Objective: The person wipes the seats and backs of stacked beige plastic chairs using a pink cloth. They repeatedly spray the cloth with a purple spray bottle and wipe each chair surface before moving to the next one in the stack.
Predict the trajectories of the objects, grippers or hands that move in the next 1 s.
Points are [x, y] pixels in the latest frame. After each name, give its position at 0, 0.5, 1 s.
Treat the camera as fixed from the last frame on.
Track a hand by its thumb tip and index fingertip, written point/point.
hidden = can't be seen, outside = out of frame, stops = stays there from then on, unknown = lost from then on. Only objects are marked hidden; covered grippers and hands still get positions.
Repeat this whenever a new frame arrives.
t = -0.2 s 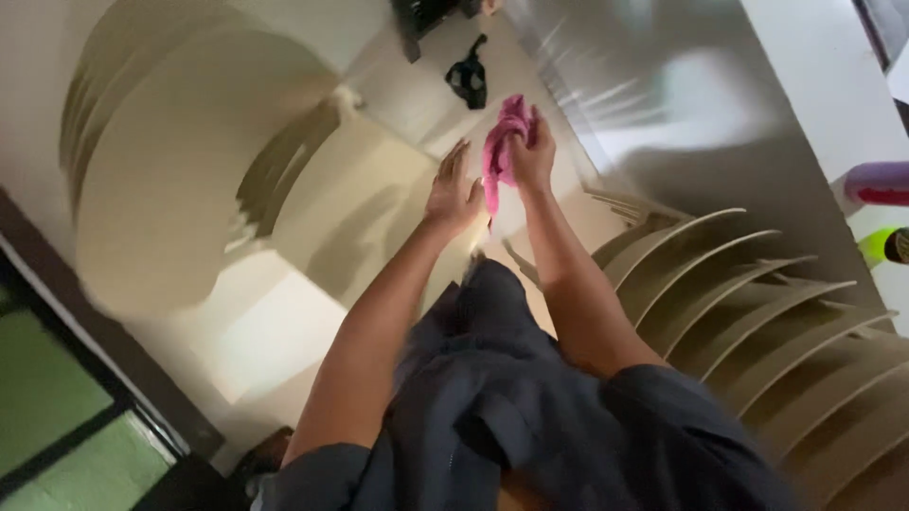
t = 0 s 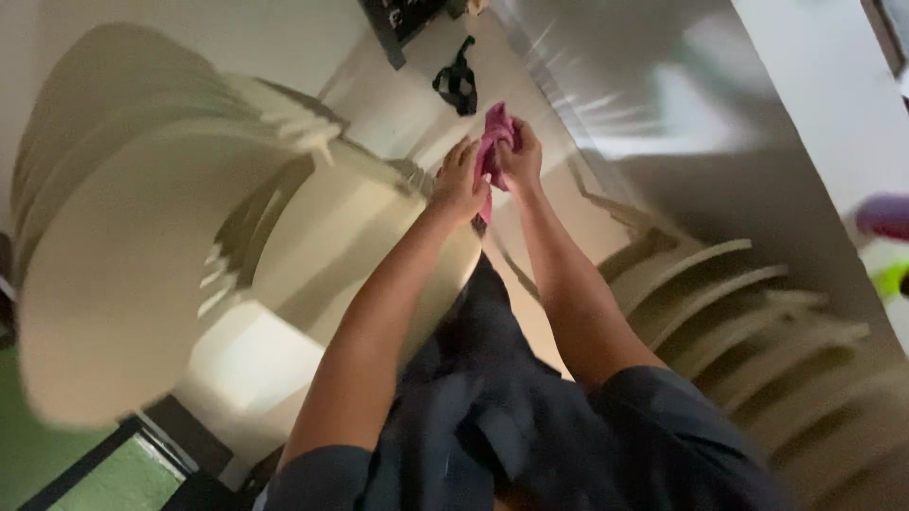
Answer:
pink cloth: [496, 142] [480, 107] [474, 142]
left hand: [484, 177]/[476, 138] [466, 117]/[459, 104] [463, 127]/[455, 117]
right hand: [501, 140]/[505, 118] [479, 108]/[476, 101] [468, 142]/[468, 126]

